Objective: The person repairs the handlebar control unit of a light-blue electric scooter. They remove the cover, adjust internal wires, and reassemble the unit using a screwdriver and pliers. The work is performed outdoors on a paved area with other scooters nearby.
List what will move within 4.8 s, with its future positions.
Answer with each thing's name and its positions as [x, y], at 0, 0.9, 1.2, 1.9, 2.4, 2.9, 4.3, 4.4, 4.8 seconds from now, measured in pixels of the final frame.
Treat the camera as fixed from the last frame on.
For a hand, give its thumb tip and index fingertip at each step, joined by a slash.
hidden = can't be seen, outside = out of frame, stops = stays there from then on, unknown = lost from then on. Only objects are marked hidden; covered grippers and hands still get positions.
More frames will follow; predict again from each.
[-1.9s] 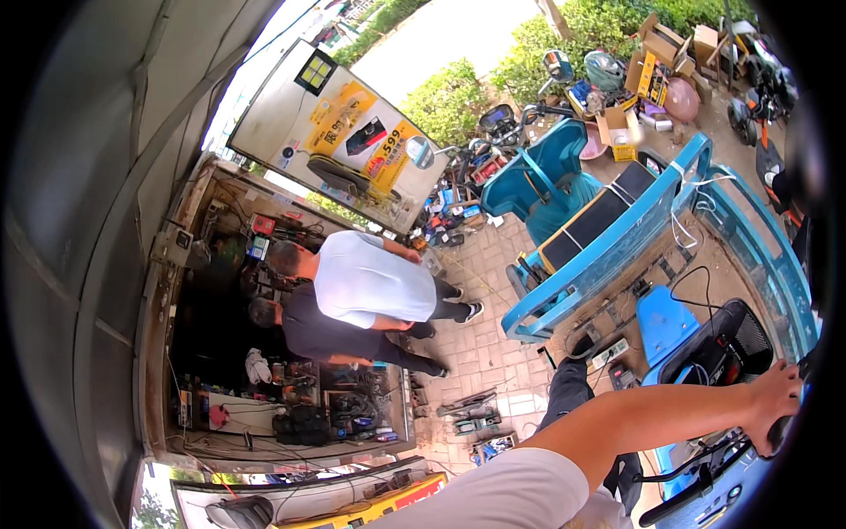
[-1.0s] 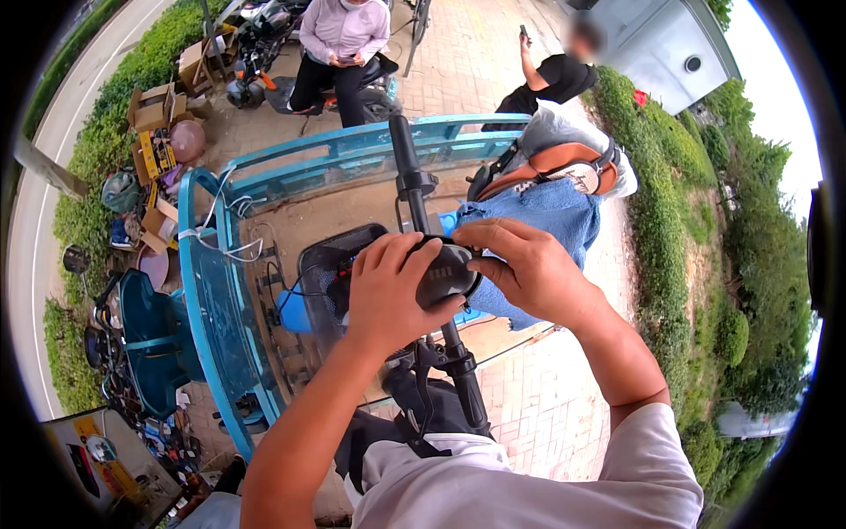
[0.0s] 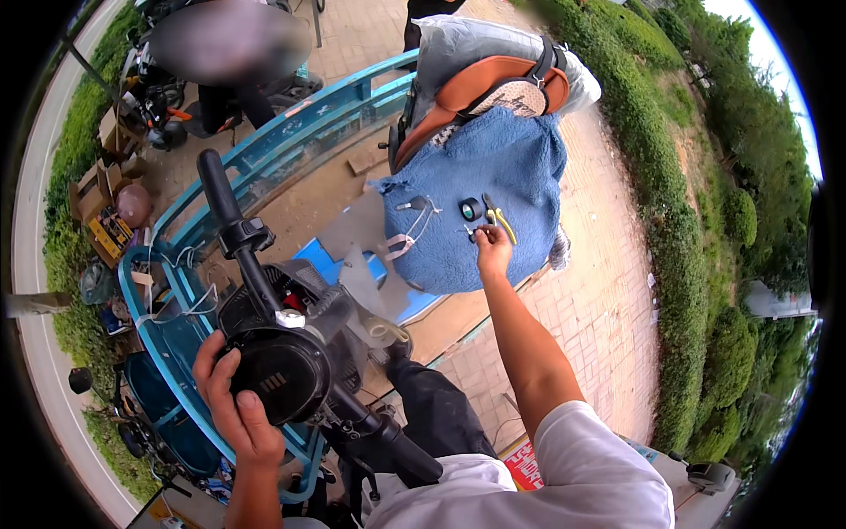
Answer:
black oval control unit cover: [280, 377] [286, 377] [287, 372] [302, 359] [297, 367] [293, 371] [284, 370] [283, 370] [293, 370]
small black and orange screwdriver: hidden hidden [488, 221] [266, 335] [232, 341] [233, 347] [239, 365] [234, 367] [228, 355]
left hand: [243, 395]/[234, 349] [252, 399]/[250, 372] [259, 394]/[238, 366] [307, 374]/[245, 332] [327, 392]/[254, 335] [327, 392]/[259, 338] [323, 385]/[251, 340] [323, 383]/[252, 340] [324, 384]/[260, 341]
right hand: [477, 230]/[479, 225] [476, 229]/[479, 226] [484, 223]/[486, 218] [276, 357]/[259, 316] [245, 358]/[216, 325] [246, 363]/[218, 334] [256, 378]/[222, 352] [251, 380]/[217, 354] [244, 370]/[213, 343]

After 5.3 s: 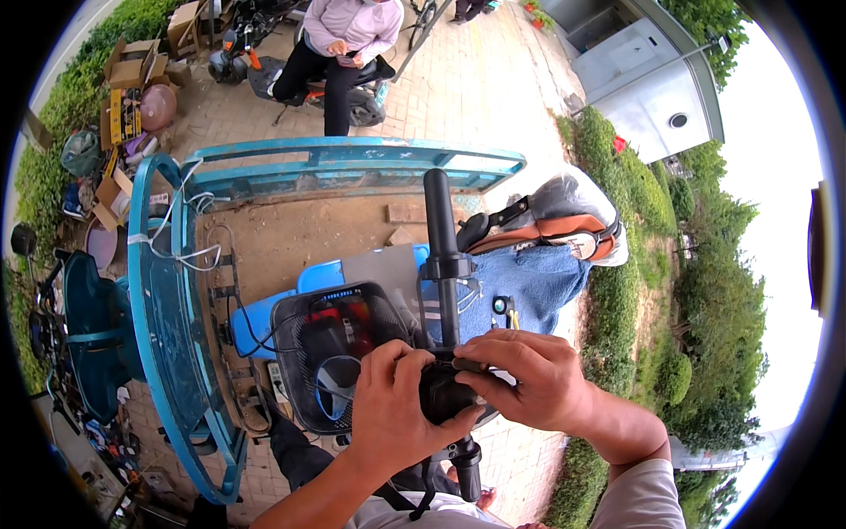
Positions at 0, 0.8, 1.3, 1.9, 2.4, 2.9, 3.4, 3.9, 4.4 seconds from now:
black oval control unit cover: [447, 393] [445, 394] [464, 377] [477, 362] [438, 363] [393, 363] [346, 360] hidden hidden
small black and orange screwdriver: [468, 365] [467, 374] hidden hidden hidden hidden [437, 441] hidden hidden
left hand: [466, 408]/[428, 361] [470, 406]/[434, 354] [483, 396]/[441, 341] [490, 385]/[450, 332] [434, 373]/[399, 326] [390, 349]/[372, 308] [386, 365]/[332, 297] [460, 454]/[440, 435] [485, 450]/[454, 455]
right hand: [464, 380]/[471, 352] [468, 405]/[426, 374] [470, 375]/[443, 358] [483, 354]/[474, 337] [403, 383]/[406, 360] [516, 438]/[555, 410] [435, 436]/[432, 435] [371, 406]/[367, 409] [410, 358]/[399, 355]

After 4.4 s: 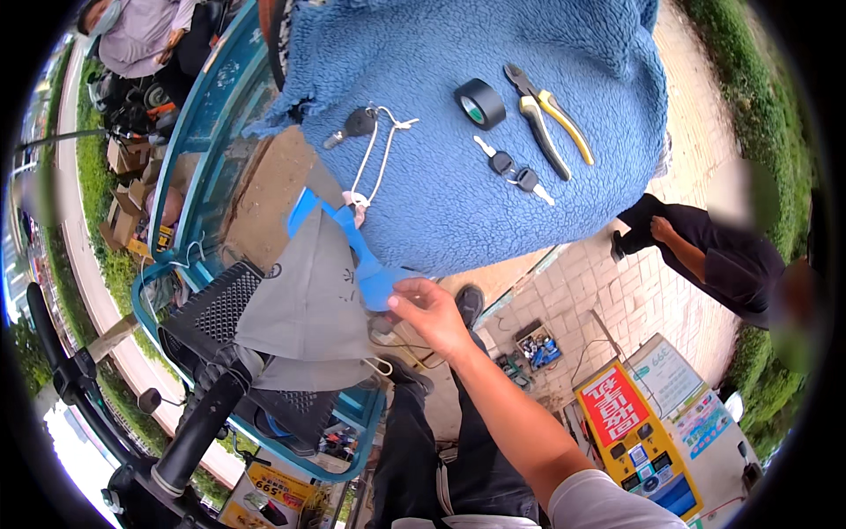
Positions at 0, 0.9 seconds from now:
grey cloth with printed characters: [307, 307] [292, 319]
right hand: [389, 298]/[391, 288] [286, 305]/[289, 294]

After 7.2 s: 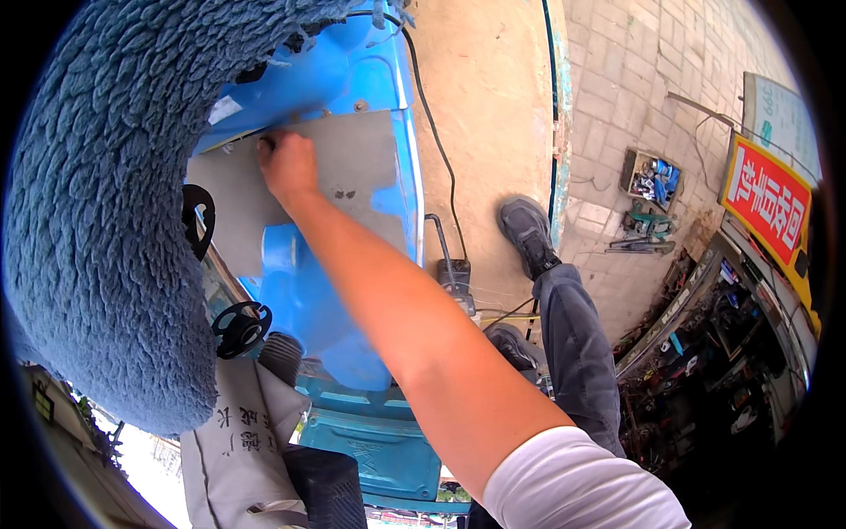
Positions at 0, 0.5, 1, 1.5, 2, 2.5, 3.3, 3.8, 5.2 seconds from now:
right hand: [263, 143]/[264, 142] [258, 146]/[253, 152] [372, 229]/[374, 228] unknown

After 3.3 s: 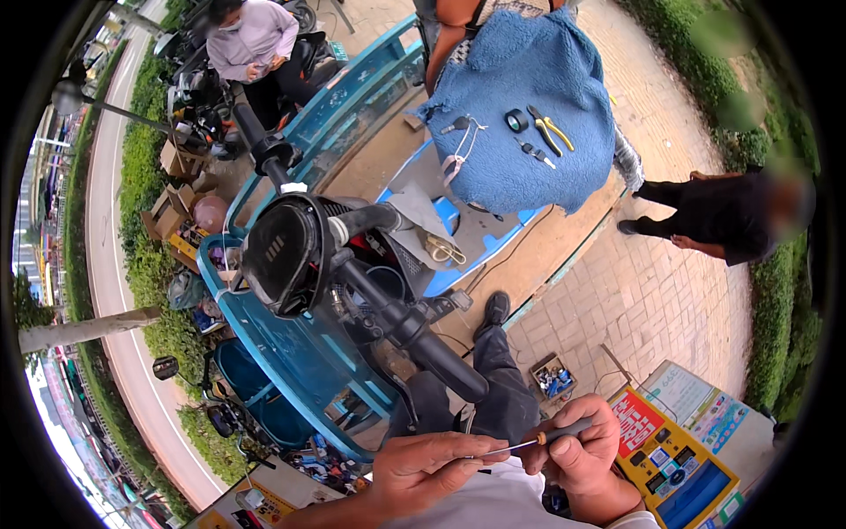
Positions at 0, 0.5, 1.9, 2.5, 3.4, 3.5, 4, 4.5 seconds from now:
black oval control unit cover: [283, 254] [293, 255] [316, 239] hidden hidden [320, 234] stops
small black and orange screwdriver: [545, 436] [386, 303] [295, 311] [299, 311] [303, 308] [300, 308] [296, 307] [298, 296]
left hand: [475, 468]/[487, 443] [314, 330]/[244, 266] [320, 302]/[273, 235] unknown
right hand: [562, 445]/[561, 421] [397, 349]/[406, 273] [317, 316]/[275, 303] [326, 317]/[277, 309] [335, 316]/[280, 312] [331, 314]/[278, 312] [319, 313]/[276, 306] [312, 302]/[279, 286]

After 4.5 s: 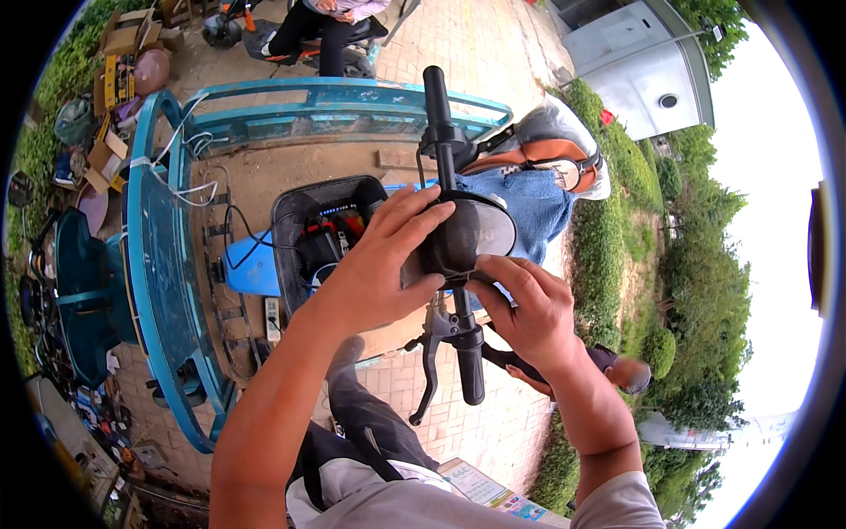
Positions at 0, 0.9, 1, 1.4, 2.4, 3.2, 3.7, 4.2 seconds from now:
black oval control unit cover: [469, 237] [474, 216] [477, 214] [474, 215] [470, 223] stops
small black and orange screwdriver: [481, 276] [441, 249] [422, 276] [415, 269] [444, 273] [451, 275] stops
left hand: [432, 278]/[450, 207] [436, 283]/[459, 253] [437, 281]/[456, 250] [443, 283]/[452, 250] [449, 247]/[437, 185] [459, 252]/[445, 193] stops
right hand: [472, 285]/[482, 262] [452, 293]/[458, 281] [455, 285]/[453, 270] [461, 280]/[452, 263] [457, 282]/[475, 276] [475, 299]/[476, 284] stops

